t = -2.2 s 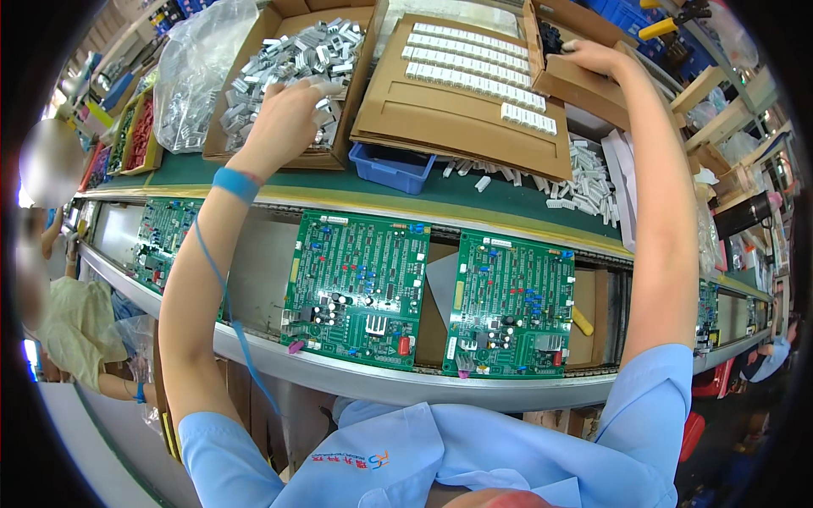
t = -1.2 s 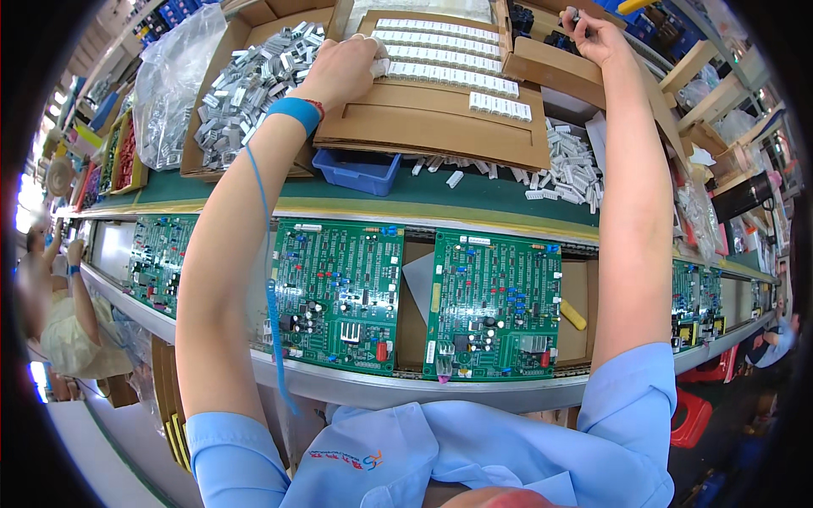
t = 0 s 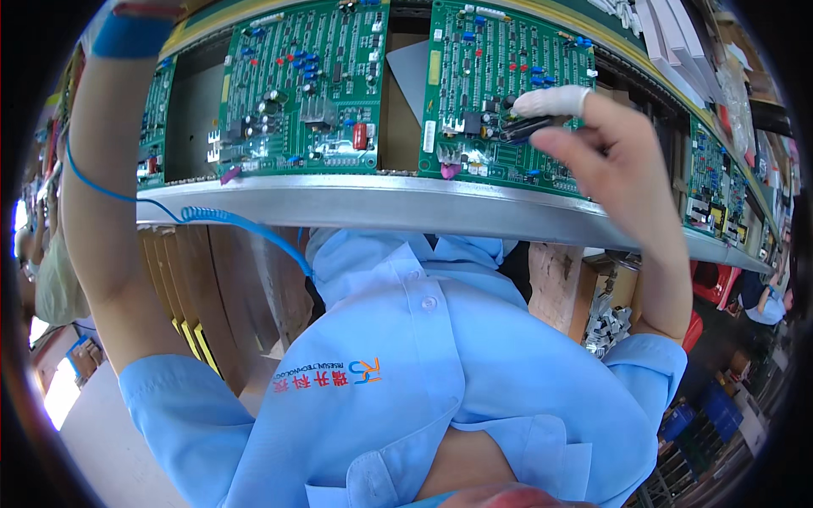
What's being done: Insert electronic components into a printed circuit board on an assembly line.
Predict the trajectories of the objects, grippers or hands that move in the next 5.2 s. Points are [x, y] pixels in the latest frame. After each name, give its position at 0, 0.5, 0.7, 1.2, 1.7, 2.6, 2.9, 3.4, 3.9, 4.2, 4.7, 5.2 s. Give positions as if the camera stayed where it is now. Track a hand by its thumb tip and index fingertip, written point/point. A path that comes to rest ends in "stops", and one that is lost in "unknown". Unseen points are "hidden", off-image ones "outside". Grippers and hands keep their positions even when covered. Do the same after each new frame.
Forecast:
black cylindrical capacitor: [526, 127] [498, 150] [498, 146] [510, 144] stops
black cylindrical capacitor: hidden hidden hidden hidden hidden hidden [615, 167] [326, 121] [275, 127] [279, 128] [275, 129] [272, 130]
right hand: [544, 140]/[529, 114] [507, 163]/[507, 138] [506, 160]/[508, 135] [533, 148]/[543, 117] [686, 195]/[683, 181] [673, 201]/[640, 145] [637, 181]/[608, 137] [326, 124]/[323, 111] [285, 122]/[260, 122] [287, 127]/[265, 124] [279, 141]/[275, 139] [304, 115]/[287, 96]

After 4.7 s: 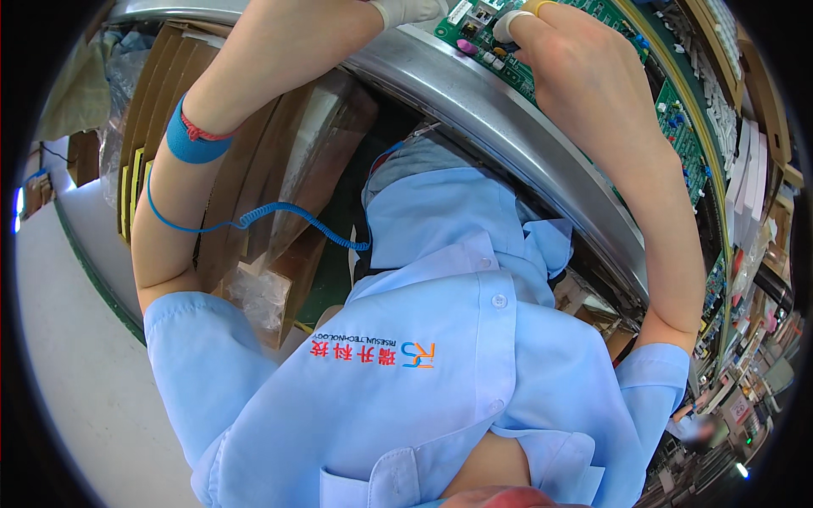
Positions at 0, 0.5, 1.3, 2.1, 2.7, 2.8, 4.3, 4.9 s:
small white block component: hidden [530, 31] [528, 60] [540, 88] stops
silver heat sink with transistor: hidden hidden hidden hidden hidden hidden [728, 265] [712, 252]
left hand: [441, 4]/outside [532, 38]/[539, 21] [513, 63]/[521, 51] outside [585, 87]/[616, 72] [577, 86]/[607, 75] [129, 152]/[129, 145] [96, 127]/[94, 110]
right hand: [534, 58]/[536, 54] [611, 77]/[611, 50] [638, 122]/[641, 105] [649, 382]/[654, 381] [594, 290]/[593, 289] [599, 276]/[598, 274] [710, 253]/[719, 218] [709, 264]/[706, 228]

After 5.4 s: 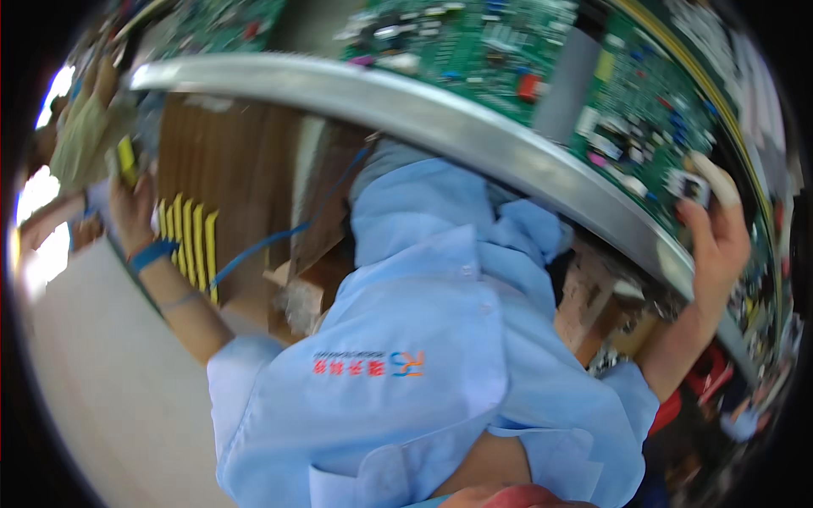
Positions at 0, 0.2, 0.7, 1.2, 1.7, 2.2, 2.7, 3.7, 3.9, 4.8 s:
yellow and black transformer: [127, 161] [154, 121] [290, 67] [362, 52] [707, 165] [717, 199] [685, 183] hidden hidden [690, 195]
silver heat sink with transistor: [690, 188] [676, 178] [652, 169] [653, 174] [666, 185] stops
left hand: [112, 164]/[119, 146] [126, 108]/[149, 87] [245, 45]/[295, 17] [319, 63]/[369, 3] [687, 202]/[685, 75] [677, 183]/[753, 134] [655, 174]/[715, 117] [649, 181]/[651, 176] [673, 216]/[682, 193] [164, 189]/[157, 193]
right hand: [687, 203]/[699, 161] [672, 194]/[687, 158] [649, 193]/[662, 164] [658, 197]/[656, 164] [733, 325]/[755, 321] [602, 356]/[612, 359] [603, 353]/[614, 359] [612, 344]/[619, 343] [624, 326]/[624, 326] [625, 326]/[629, 328]

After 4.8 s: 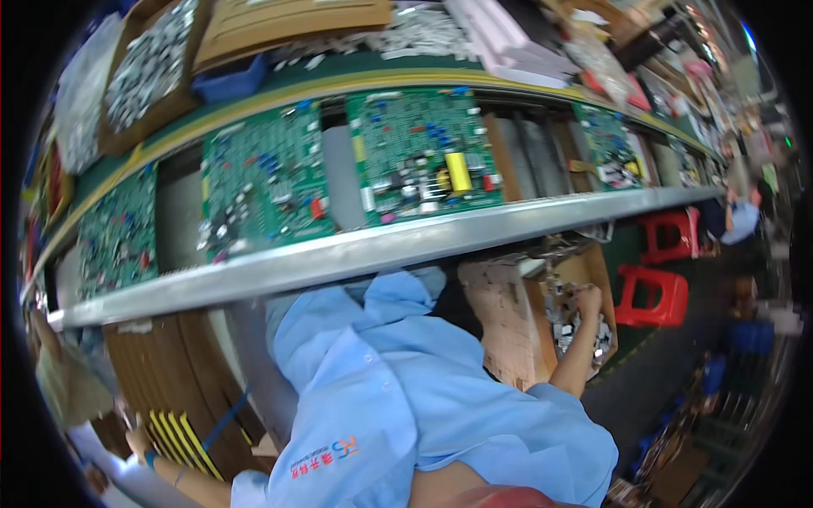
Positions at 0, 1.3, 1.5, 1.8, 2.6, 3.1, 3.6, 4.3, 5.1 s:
yellow and black transformer: hidden [125, 410] [121, 425] [113, 399] [158, 325] [163, 291] [238, 204] [290, 136] [276, 191]
silver heat sink with transistor: hidden [493, 141] [336, 153] [248, 202] [265, 214] [266, 216] [263, 215] stops
left hand: [136, 408]/[132, 414] [121, 407]/[115, 405] [110, 422]/[109, 417] [105, 405]/[101, 385] [139, 316]/[147, 296] [169, 316]/[164, 255] [254, 235]/[232, 142] [314, 164]/[282, 107] [269, 214]/[295, 129]
right hand: [572, 288]/[577, 286] [500, 160]/[481, 114] [351, 164]/[328, 123] [270, 202]/[244, 186] [288, 219]/[258, 204] [285, 220]/[262, 207] [357, 65]/[356, 45] [295, 150]/[295, 111] [339, 83]/[353, 24]

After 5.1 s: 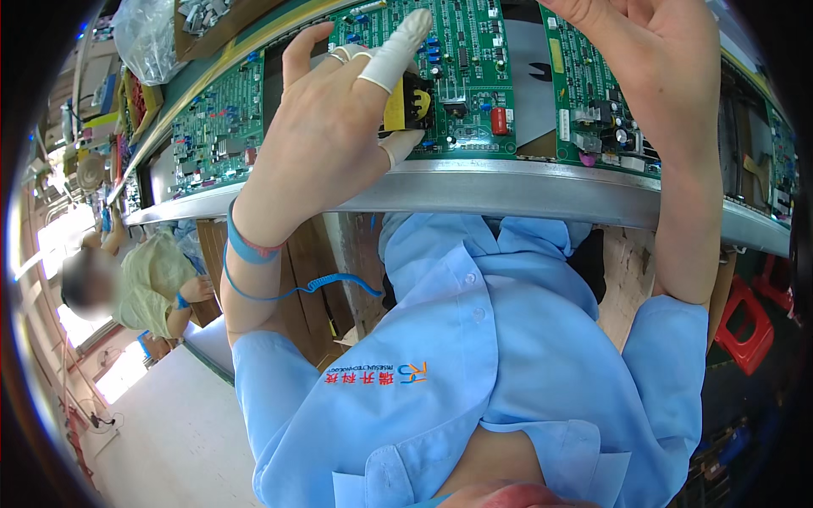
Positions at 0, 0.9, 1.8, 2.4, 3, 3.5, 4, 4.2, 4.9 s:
green circuit board: [438, 76] [438, 76] [438, 76] [438, 76] [438, 76] [438, 76] [668, 91] [709, 113] [759, 138]
yellow and black transformer: [406, 104] [431, 118] [432, 103] [412, 117] [425, 113] hidden hidden hidden hidden
left hand: [395, 127]/[435, 22] [421, 134]/[477, 38] [411, 127]/[456, 55] [302, 103]/[264, 63] [338, 93]/[314, 80] [412, 87]/[384, 60] [566, 107]/[539, 46] [559, 103]/[540, 35] [552, 95]/[539, 37]
right hand: outside outside outside [486, 59]/[437, 19] [473, 126]/[429, 104] [429, 219]/[392, 188] [555, 170]/[558, 164] [603, 163]/[604, 161] [720, 167]/[715, 162]

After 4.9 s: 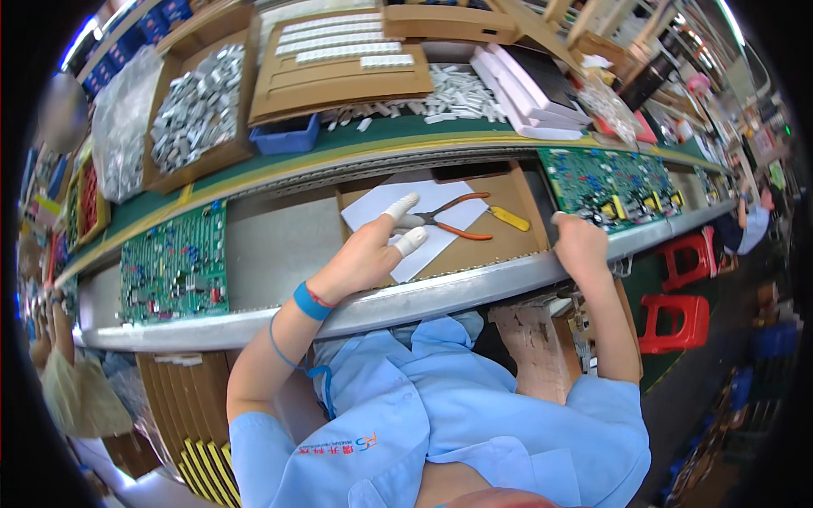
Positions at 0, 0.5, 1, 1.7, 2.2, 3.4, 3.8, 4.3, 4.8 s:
green circuit board: [635, 184] [654, 182] [654, 182] [654, 182] [654, 182] [654, 182] [654, 182] [654, 182] hidden
green circuit board: [584, 188] [623, 187] stops
green circuit board: [192, 260] [192, 260] [201, 265] [284, 244] [413, 220] stops
green circuit board: [140, 277] [140, 277] [141, 283] [195, 265] [292, 242] [299, 251] stops
long white connector: hidden hidden hidden [436, 120] [444, 117] [379, 152] [372, 164] [384, 163] [389, 166]
white connector: hidden hidden hidden hidden hidden [346, 134] [322, 170] [346, 222] [364, 260]
left hand: [423, 234]/[412, 196] [290, 203]/[284, 167] [116, 286]/[114, 281] [144, 269]/[145, 273] [231, 245]/[211, 223] [339, 144]/[342, 127] [319, 173]/[318, 162] [338, 229]/[335, 222] [356, 264]/[341, 269]
right hand: [566, 229]/[561, 227] [618, 211]/[615, 206] [580, 183]/[579, 172] [442, 122]/[443, 114] [451, 118]/[451, 113] [393, 140]/[393, 138] [382, 161]/[385, 157] [398, 157]/[397, 152] [420, 142]/[416, 136]

